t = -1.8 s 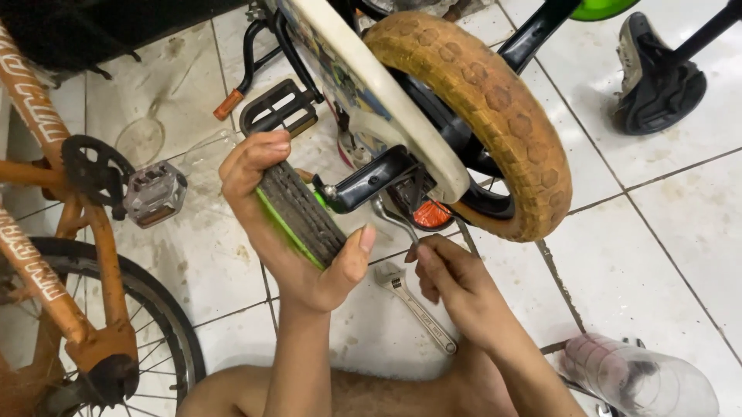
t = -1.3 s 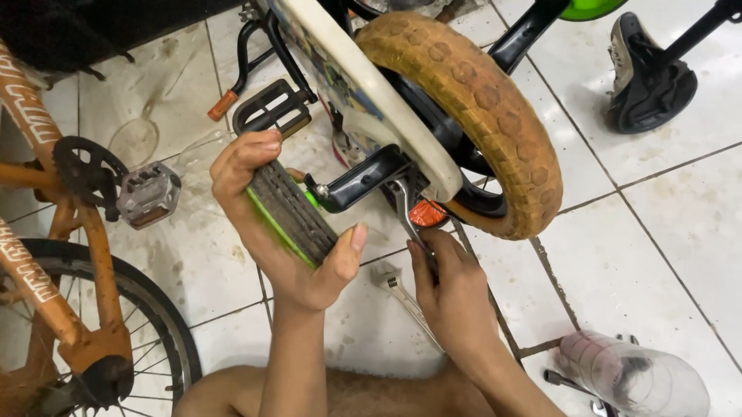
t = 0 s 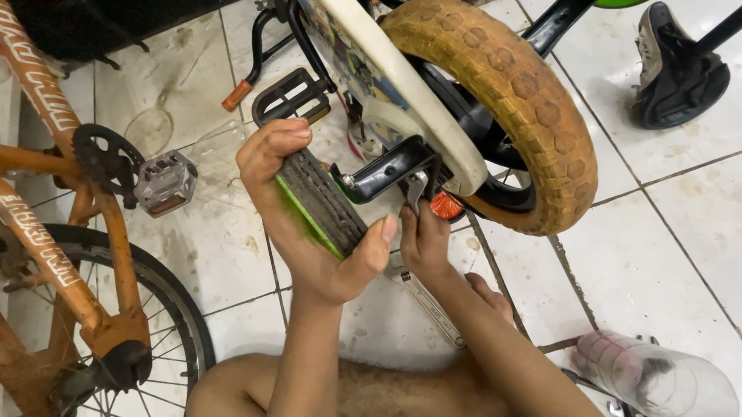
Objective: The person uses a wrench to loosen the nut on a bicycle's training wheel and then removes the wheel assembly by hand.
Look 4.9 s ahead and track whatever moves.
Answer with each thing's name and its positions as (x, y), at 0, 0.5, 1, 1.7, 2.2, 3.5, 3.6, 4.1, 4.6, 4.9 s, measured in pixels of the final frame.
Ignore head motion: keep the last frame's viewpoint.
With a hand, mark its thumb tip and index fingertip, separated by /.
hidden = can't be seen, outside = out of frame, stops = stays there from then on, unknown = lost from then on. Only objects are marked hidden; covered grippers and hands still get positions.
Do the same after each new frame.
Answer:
silver offset ring wrench: (417, 208) (400, 251) (436, 234) (437, 233) (430, 229) (419, 245) (428, 237) (437, 235) (431, 231) (419, 212)
right hand: (407, 213)/(405, 216) (398, 260)/(400, 254) (430, 246)/(437, 261) (431, 242)/(439, 249) (424, 239)/(437, 237) (415, 259)/(427, 254) (418, 254)/(426, 246) (430, 250)/(435, 237) (424, 240)/(430, 231) (409, 219)/(411, 210)

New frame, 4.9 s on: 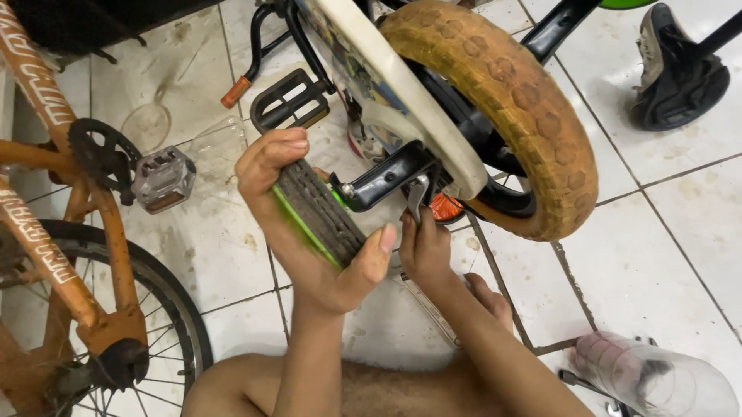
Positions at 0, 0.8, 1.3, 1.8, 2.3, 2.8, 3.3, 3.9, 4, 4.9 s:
silver offset ring wrench: (417, 214) (421, 229) (435, 229) (433, 235) (415, 218) (401, 211) (422, 239) (436, 248) (430, 244) (433, 232)
right hand: (407, 221)/(410, 211) (415, 242)/(418, 241) (429, 239)/(437, 239) (426, 245)/(434, 247) (407, 223)/(407, 222) (385, 225)/(383, 229) (415, 250)/(419, 240) (428, 259)/(432, 282) (423, 258)/(429, 279) (425, 239)/(429, 235)

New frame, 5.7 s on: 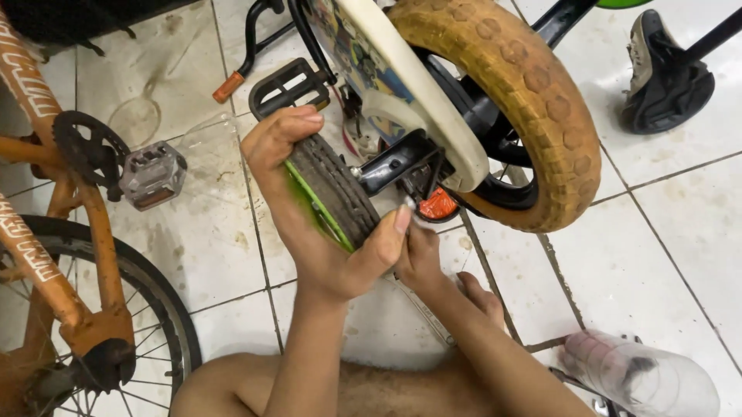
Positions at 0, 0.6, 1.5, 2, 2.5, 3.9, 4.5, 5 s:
silver offset ring wrench: (412, 215) (434, 234) (446, 233) (416, 203) (408, 198) (449, 237) (450, 240) (432, 225)
left hand: (395, 215)/(314, 123) (399, 218)/(311, 127) (405, 220)/(320, 124) (395, 216)/(311, 129) (394, 215)/(311, 126) (408, 223)/(323, 131) stops
right hand: (396, 235)/(397, 234) (430, 246)/(433, 258) (439, 240)/(438, 233) (404, 217)/(409, 210) (390, 223)/(399, 216) (444, 250)/(438, 258) (442, 246)/(436, 248) (421, 229)/(420, 236)

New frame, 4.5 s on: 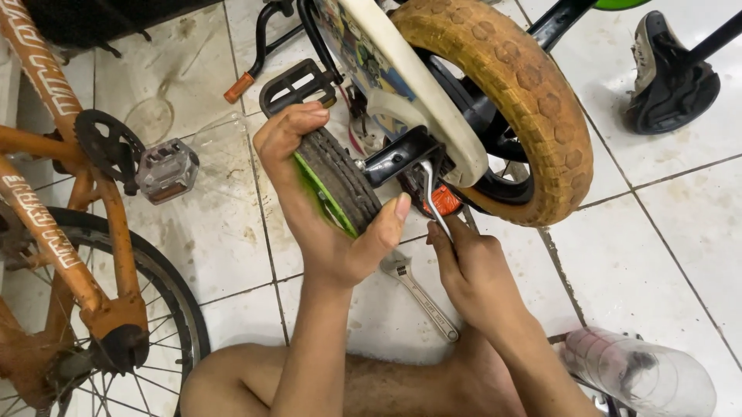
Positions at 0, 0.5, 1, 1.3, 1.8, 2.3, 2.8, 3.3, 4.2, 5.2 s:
silver offset ring wrench: (445, 229) (428, 217) (422, 210) (420, 204) (421, 199) (408, 236) (436, 218) (432, 219) (420, 202) (420, 208)
left hand: (399, 202)/(320, 116) (398, 201)/(321, 117) (396, 205)/(317, 117) (401, 209)/(320, 115) (411, 202)/(335, 111) (406, 201)/(328, 110) stops
right hand: (437, 235)/(432, 238) (418, 220)/(417, 227) (411, 214)/(409, 214) (411, 215)/(409, 205) (412, 204)/(408, 200) (402, 249)/(401, 251) (424, 228)/(425, 242) (421, 222)/(420, 238) (412, 208)/(410, 201) (410, 210)/(406, 216)

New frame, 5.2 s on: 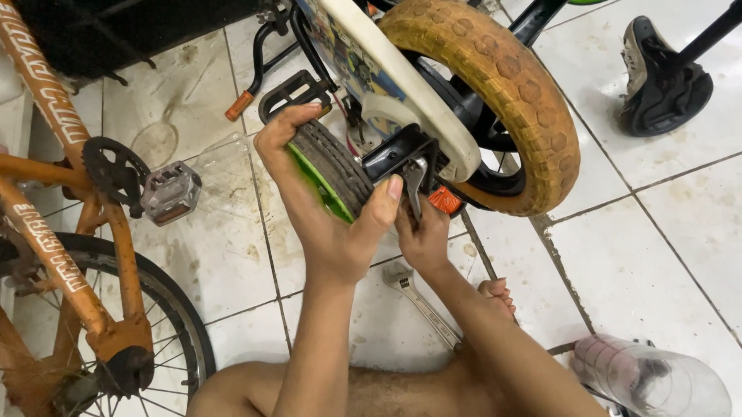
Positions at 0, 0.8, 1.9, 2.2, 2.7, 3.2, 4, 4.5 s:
silver offset ring wrench: (416, 205) (419, 207) (414, 232) (420, 234) (452, 270) (441, 245) (478, 248) (479, 268)
left hand: (388, 186)/(314, 107) (387, 177)/(313, 101) (360, 197)/(284, 116) (362, 200)/(287, 117) (364, 204)/(287, 120) (368, 197)/(285, 120) (366, 213)/(279, 130) (361, 213)/(286, 141)
right hand: (407, 207)/(403, 214) (407, 211)/(415, 198) (409, 245)/(414, 249) (406, 253)/(415, 263) (461, 286)/(466, 310) (447, 258)/(440, 269) (494, 259)/(499, 288) (503, 275)/(521, 310)

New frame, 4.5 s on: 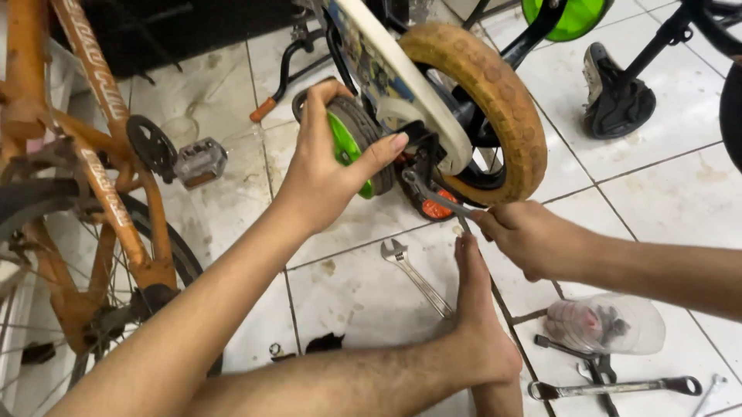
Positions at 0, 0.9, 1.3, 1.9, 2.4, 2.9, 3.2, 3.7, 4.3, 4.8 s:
silver offset ring wrench: (466, 212) (466, 195) (458, 182) (476, 194) (460, 193) (445, 202) (445, 202) (440, 202) (446, 208) (449, 213)
left hand: (400, 139)/(353, 93) (432, 149)/(382, 91) (409, 166)/(404, 113) (426, 176)/(427, 140) (441, 197)/(453, 168) (427, 191)/(433, 175) (425, 190)/(432, 176) (425, 195)/(431, 176) (428, 195)/(434, 180) (424, 200)/(435, 182)
right hand: (482, 214)/(493, 244) (472, 196)/(489, 253) (462, 183)/(466, 215) (491, 196)/(494, 231) (470, 202)/(461, 229) (451, 207)/(454, 243) (451, 204)/(452, 236) (448, 210)/(449, 241) (449, 208)/(459, 245) (483, 241)/(452, 235)

